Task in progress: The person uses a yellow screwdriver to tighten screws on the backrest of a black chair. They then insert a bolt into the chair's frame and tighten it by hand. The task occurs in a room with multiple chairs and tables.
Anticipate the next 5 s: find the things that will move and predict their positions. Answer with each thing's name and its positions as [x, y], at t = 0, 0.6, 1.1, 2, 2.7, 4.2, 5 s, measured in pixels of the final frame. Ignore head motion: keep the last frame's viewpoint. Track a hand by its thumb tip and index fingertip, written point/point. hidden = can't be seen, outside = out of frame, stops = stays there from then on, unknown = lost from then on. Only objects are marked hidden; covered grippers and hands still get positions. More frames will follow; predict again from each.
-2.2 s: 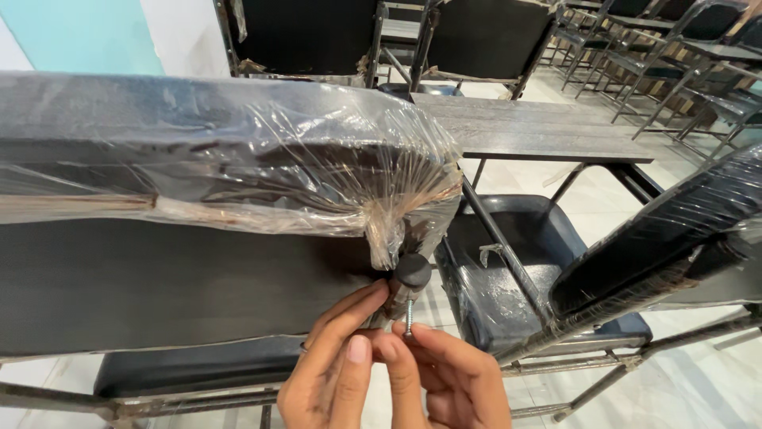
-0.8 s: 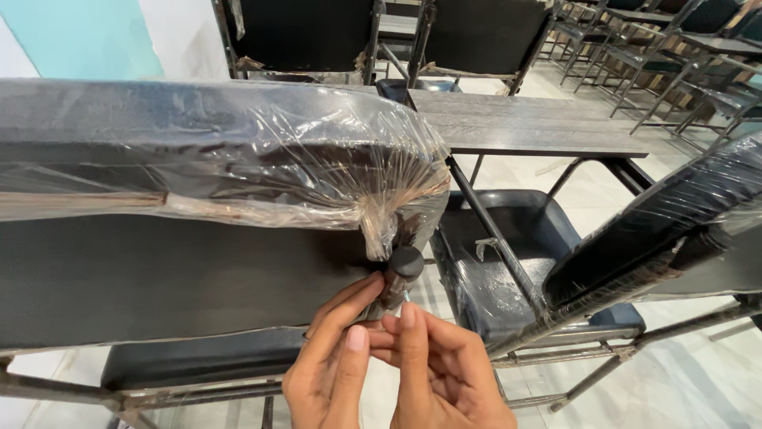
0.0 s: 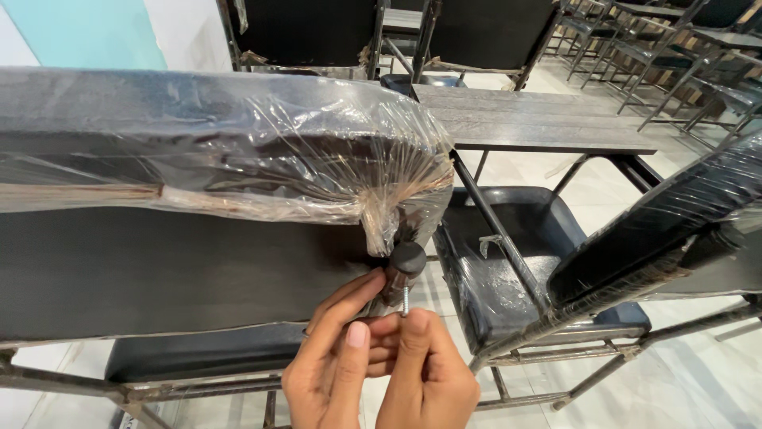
left hand: [356, 324]/[375, 285] [357, 327]/[373, 287] [355, 328]/[372, 289] [359, 327]/[374, 287] [360, 327]/[375, 288] [347, 336]/[365, 296] [356, 338]/[368, 293]
right hand: [413, 315]/[387, 320] [420, 323]/[415, 317] [386, 327]/[432, 308] [391, 323]/[424, 311] [397, 322]/[420, 309] [419, 322]/[389, 308] [401, 316]/[405, 316]

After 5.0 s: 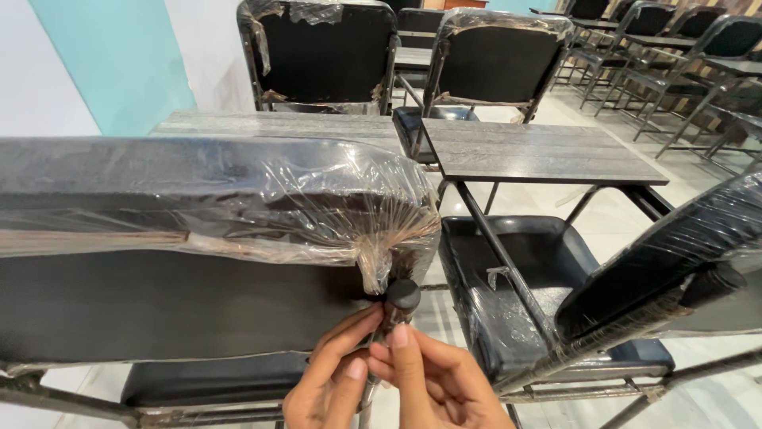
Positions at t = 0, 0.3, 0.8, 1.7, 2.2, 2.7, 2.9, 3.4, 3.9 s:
silver bolt: [399, 326] [396, 324] [389, 331] [381, 326] [369, 339] [378, 326] [379, 329] [380, 338] hidden
left hand: [358, 359]/[371, 318] [352, 353]/[367, 315] [349, 355]/[363, 328] [302, 393]/[297, 367] [360, 317]/[392, 126] [346, 256]/[363, 208] [347, 254]/[364, 212] stops
right hand: [399, 340]/[404, 340] [380, 335]/[403, 334] [375, 332]/[394, 332] [368, 336]/[377, 339] [353, 339]/[365, 346] [376, 330]/[368, 346] [381, 329]/[364, 346] [366, 333]/[375, 346] [398, 318]/[363, 353]

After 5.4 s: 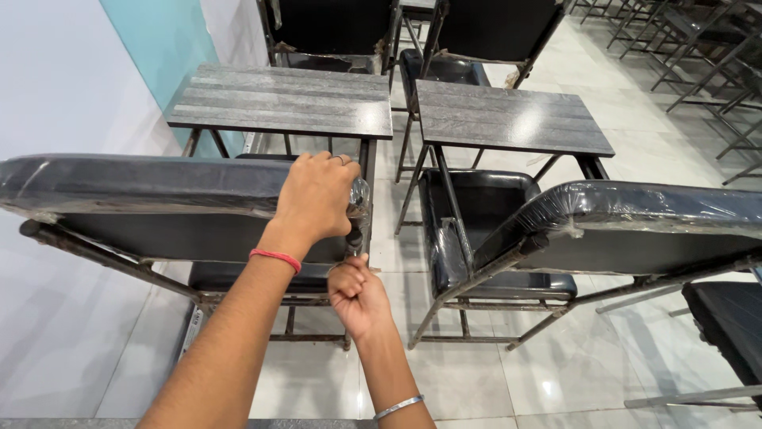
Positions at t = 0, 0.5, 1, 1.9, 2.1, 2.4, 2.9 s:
yellow screwdriver: hidden hidden outside outside outside [270, 398] [357, 313]
left hand: [335, 210]/[348, 186] [337, 208]/[348, 185] [344, 226]/[354, 168] outside outside [280, 408]/[253, 391] [351, 319]/[346, 310]
right hand: [362, 255]/[359, 264] [363, 272]/[337, 287] [295, 374]/[308, 360] [287, 396]/[291, 399] [284, 403]/[283, 398] [268, 428]/[276, 403] [352, 334]/[363, 319]

